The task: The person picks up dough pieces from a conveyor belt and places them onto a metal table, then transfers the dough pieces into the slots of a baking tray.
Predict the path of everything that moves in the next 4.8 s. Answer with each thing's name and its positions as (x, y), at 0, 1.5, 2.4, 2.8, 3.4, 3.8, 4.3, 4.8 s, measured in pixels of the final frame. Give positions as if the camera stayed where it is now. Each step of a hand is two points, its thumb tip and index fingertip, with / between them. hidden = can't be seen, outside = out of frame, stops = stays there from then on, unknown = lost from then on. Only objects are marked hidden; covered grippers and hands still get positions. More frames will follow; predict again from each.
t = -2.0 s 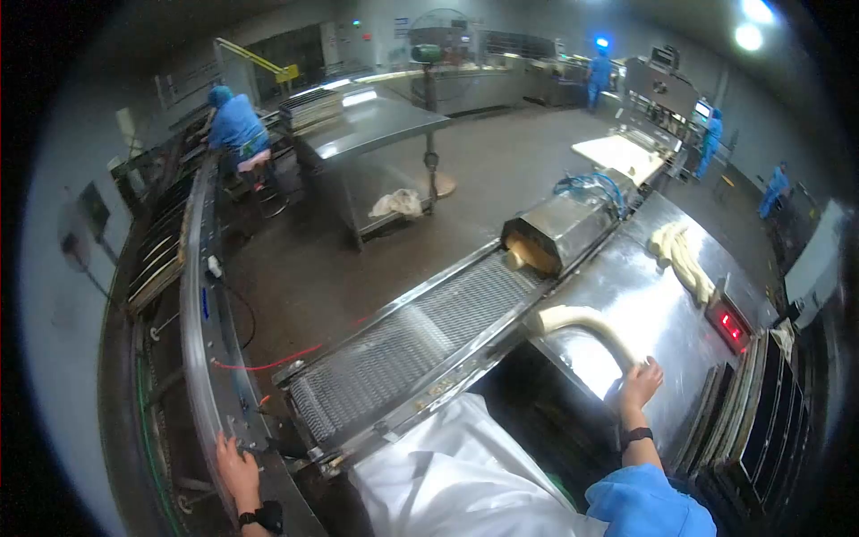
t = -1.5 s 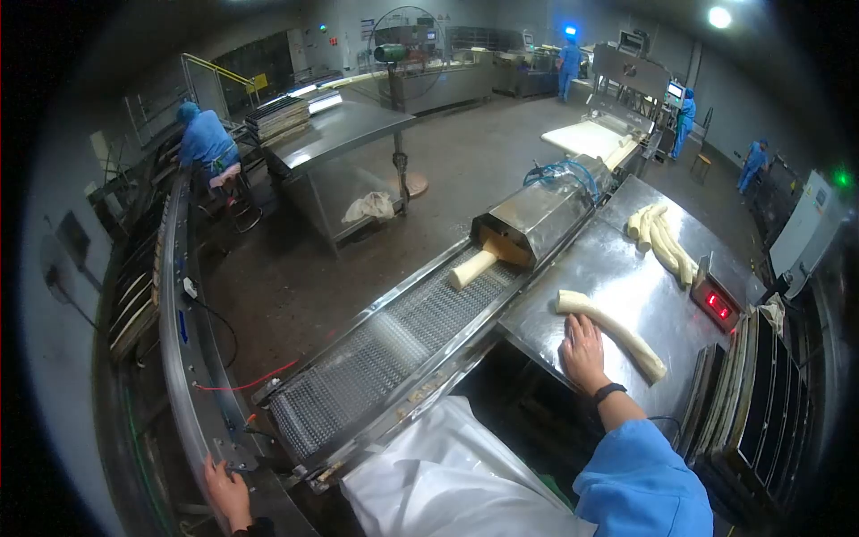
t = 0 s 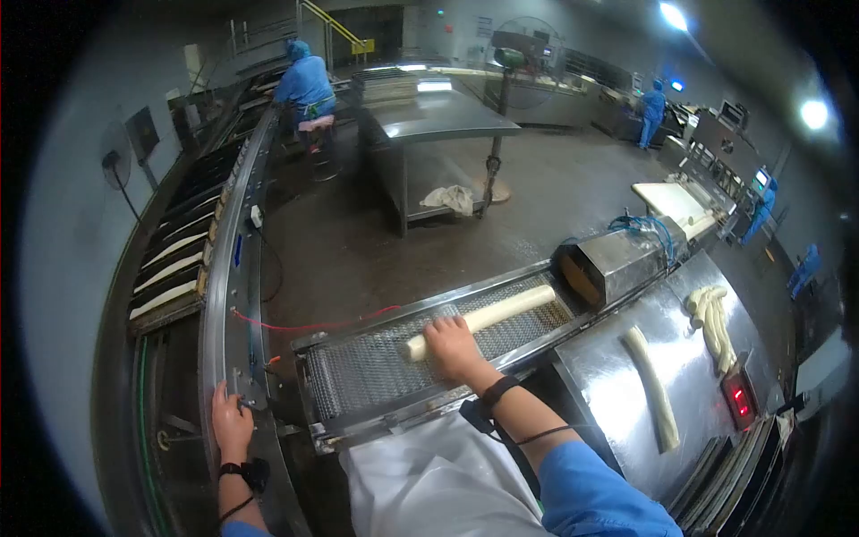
long pale dough log: (655, 387) (655, 387) (655, 387) (655, 387) (655, 387) (655, 387) (624, 392) (562, 447)
long pale dough log: (486, 317) (622, 370) (623, 372) (623, 379) (623, 379) (623, 379) (606, 378) (552, 410)
long pale dough log: hidden (478, 326) (478, 326) (478, 326) (434, 355) (395, 401) (173, 457) (135, 491)
left hand: (240, 411)/(236, 400) (240, 411)/(237, 403) (239, 410)/(237, 401) (248, 410)/(242, 399) (389, 366)/(372, 356) (365, 408)/(347, 396) (203, 394)/(212, 376) (167, 461)/(158, 461)
right hand: (438, 347)/(429, 330) (626, 393)/(646, 390) (626, 393)/(646, 390) (632, 434)/(662, 408) (623, 439)/(644, 408) (615, 429)/(633, 406) (610, 425)/(627, 410) (561, 393)/(558, 370)

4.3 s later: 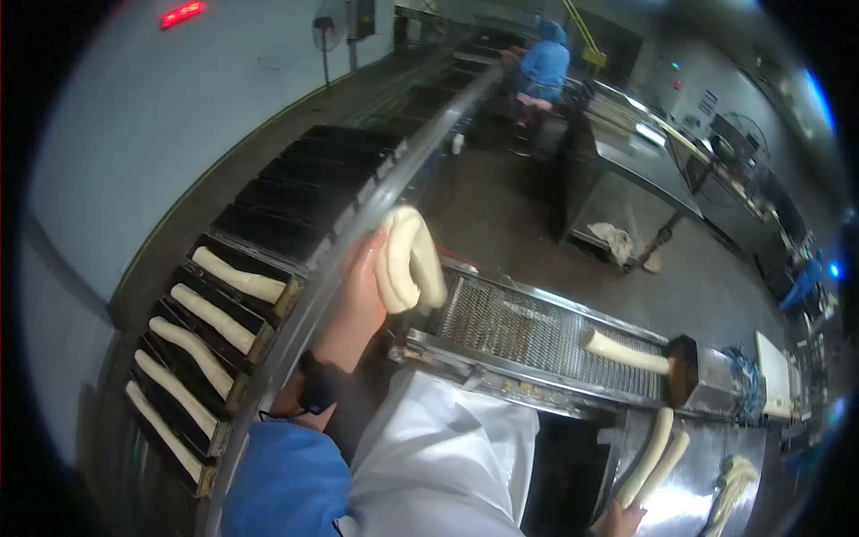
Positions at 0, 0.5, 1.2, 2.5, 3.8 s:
long pale dough log: (663, 467) (633, 458) (228, 269) stops
long pale dough log: (648, 456) (612, 442) (273, 253) (261, 254) hidden
long pale dough log: (407, 242) (221, 262) (209, 298) (160, 428) (160, 428)
long pale dough log: hidden hidden hidden (551, 238) (700, 500)
left hand: (381, 234)/(395, 228) (266, 265)/(250, 261) (253, 300)/(234, 298) (239, 218)/(248, 217) (316, 243)/(308, 225)
right hand: (614, 501)/(633, 501) (621, 438)/(626, 422) (429, 269)/(431, 236) (451, 239)/(445, 221) (712, 498)/(708, 499)

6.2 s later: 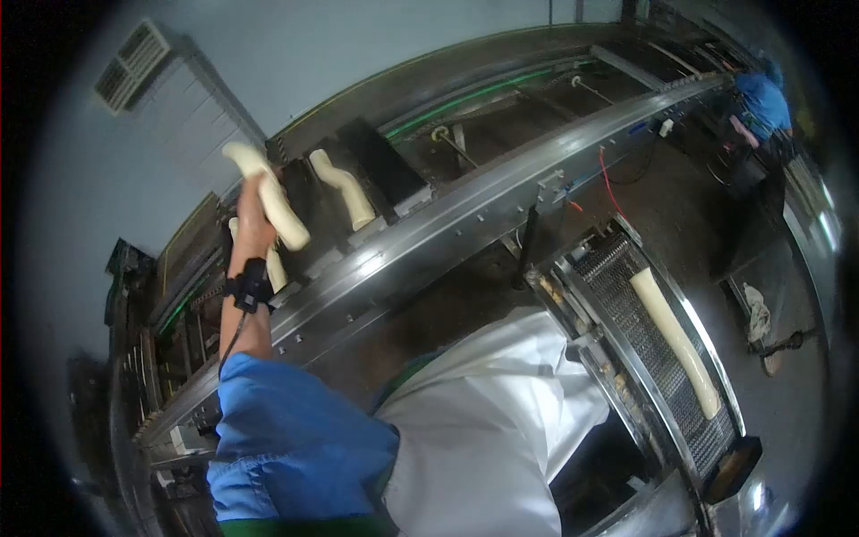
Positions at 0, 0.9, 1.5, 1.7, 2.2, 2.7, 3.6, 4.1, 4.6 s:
long pale dough log: (270, 196) (319, 176) (305, 160) (305, 160) (305, 160) hidden hidden hidden hidden
long pale dough log: hidden (395, 139) (395, 141) (380, 147) (357, 167) (323, 196) hidden hidden hidden
long pale dough log: (675, 341) (675, 341) (611, 259) (642, 286) (665, 384) (646, 349) (660, 401) (668, 436) (682, 503)
long pale dough log: hidden (640, 332) (640, 332) (640, 332) (700, 354) (696, 354) hidden outside outside
left hand: (262, 176)/(274, 171) (359, 215)/(349, 189) (371, 139)/(350, 130) (368, 124)/(353, 112) (377, 191)/(371, 173) (379, 195)/(382, 163) (733, 386)/(726, 392) (723, 450)/(717, 447) (686, 526)/(705, 508)
right hand: outside/(667, 536) (447, 189)/(457, 161) (596, 251)/(610, 243) (661, 291)/(667, 264) (662, 379)/(683, 332) (636, 327)/(633, 303) unknown

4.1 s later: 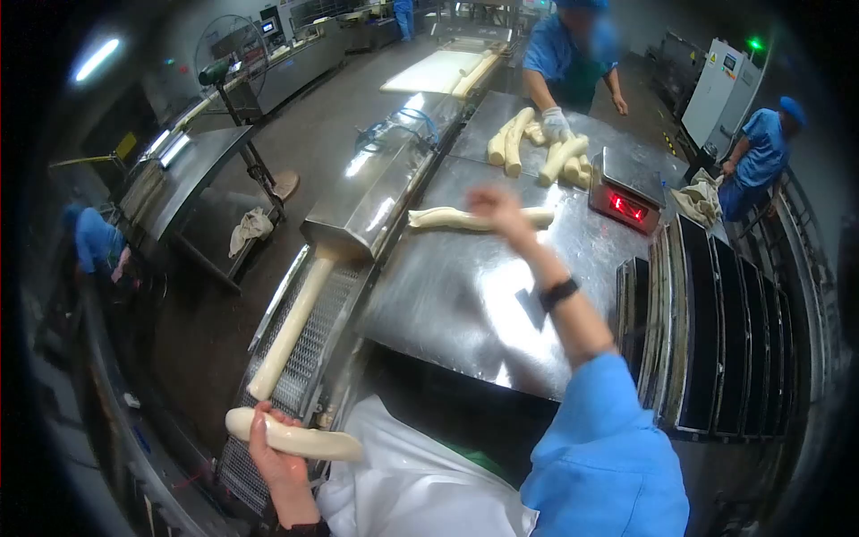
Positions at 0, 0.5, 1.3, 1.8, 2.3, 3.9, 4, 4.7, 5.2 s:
long pale dough log: (293, 438) (363, 318) (471, 243) (461, 263) (473, 258) outside outside outside outside
long pale dough log: (476, 219) (476, 219) (476, 219) (473, 245) (488, 250) outside outside outside outside
long pale dough log: (291, 329) (291, 329) (267, 421) (258, 457) (180, 536) outside stops
long pale dough log: hidden hidden hidden hidden hidden (209, 436) (209, 436) (209, 436) (237, 436)
left hand: (256, 413)/(265, 406) (347, 356)/(332, 329) (277, 473)/(257, 471) (265, 508)/(251, 505) outside/(183, 533) outside outside outside outside
right hand: (473, 211)/(469, 191) (387, 340)/(375, 316) (486, 249)/(505, 222) (517, 318)/(507, 280) (513, 317)/(519, 289) (341, 354)/(335, 329) (370, 338)/(371, 314) (387, 340)/(391, 316) (274, 383)/(254, 377)

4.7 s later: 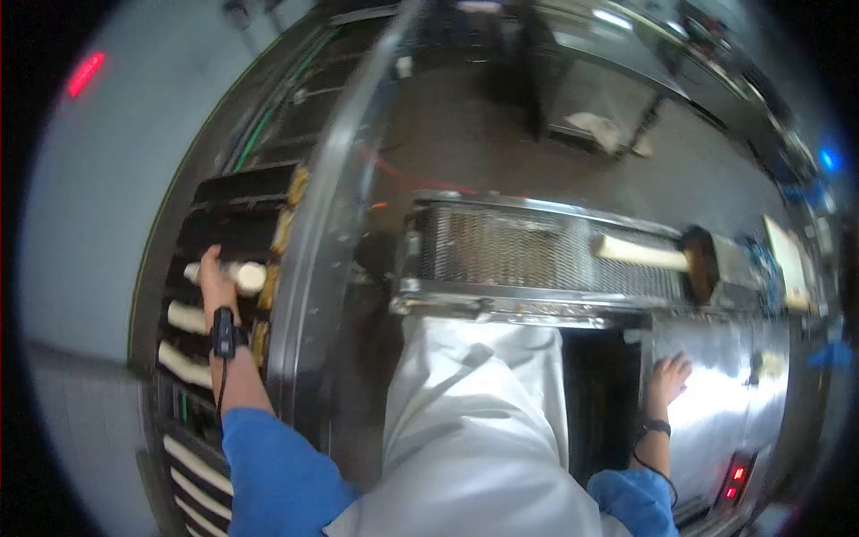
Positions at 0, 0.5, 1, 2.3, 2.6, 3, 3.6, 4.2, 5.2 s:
long pale dough log: (225, 274) (215, 328) (211, 365) (214, 303) (214, 303) (214, 303) (214, 303) (214, 303) hidden
long pale dough log: (642, 252) (603, 270) (553, 267) (232, 260) stops
long pale dough log: hidden hidden hidden (655, 259) (660, 265) (643, 278) (185, 322) (223, 293) (216, 387)
long pale dough log: hidden hidden hidden hidden hidden hidden hidden (667, 267) (644, 265)
left hand: (220, 278)/(214, 249) (191, 300)/(186, 303) (208, 352)/(204, 348) (265, 290)/(257, 271) (257, 260)/(254, 262) (271, 268)/(271, 263) (271, 295)/(237, 310) (263, 307)/(233, 290) (312, 324)/(320, 307)
right hand: (664, 361)/(679, 354) (580, 253)/(576, 227) (530, 262)/(524, 243) (617, 267)/(640, 246) (613, 262)/(617, 246) (599, 289)/(601, 281) (355, 170)/(359, 85) (660, 352)/(679, 344) (592, 264)/(593, 246)

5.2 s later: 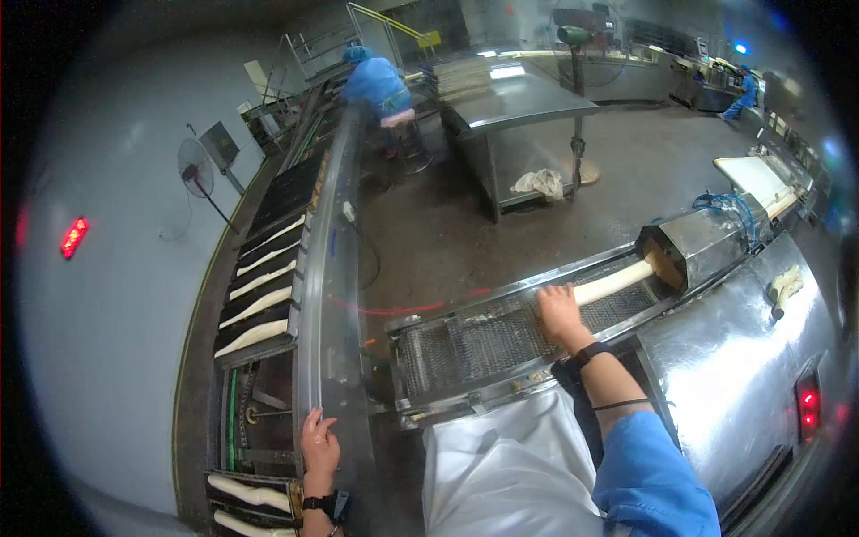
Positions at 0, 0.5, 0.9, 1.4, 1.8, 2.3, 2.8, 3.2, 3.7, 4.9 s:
long pale dough log: (600, 287) (632, 330) (730, 419) (728, 353) (731, 349) (733, 360) (733, 360) (732, 338) (729, 326) (226, 329)
long pale dough log: hidden hidden hidden (635, 272) (635, 272) (615, 277) (608, 291) (718, 341) (716, 332) (207, 366)
black slotted baking tray: (283, 196) (283, 196) (283, 196) (283, 196) (283, 196) (283, 196) (283, 196) (283, 196) (236, 322) (210, 353)
left hand: (325, 436)/(328, 420) (323, 390)/(324, 377) (319, 384)/(320, 370) (321, 385)/(320, 372) (318, 382)/(318, 371) (317, 377)/(317, 366) (315, 373)/(317, 365) (317, 373)/(318, 363) (261, 369)/(245, 367) (261, 372)/(235, 368)
right hand: (548, 311)/(543, 296) (682, 365)/(684, 356) (755, 436)/(759, 448) (708, 373)/(727, 345) (725, 378)/(732, 363) (572, 306)/(564, 285) (649, 314)/(654, 298) (731, 402)/(752, 390) (712, 394)/(725, 381) (428, 316)/(406, 293)

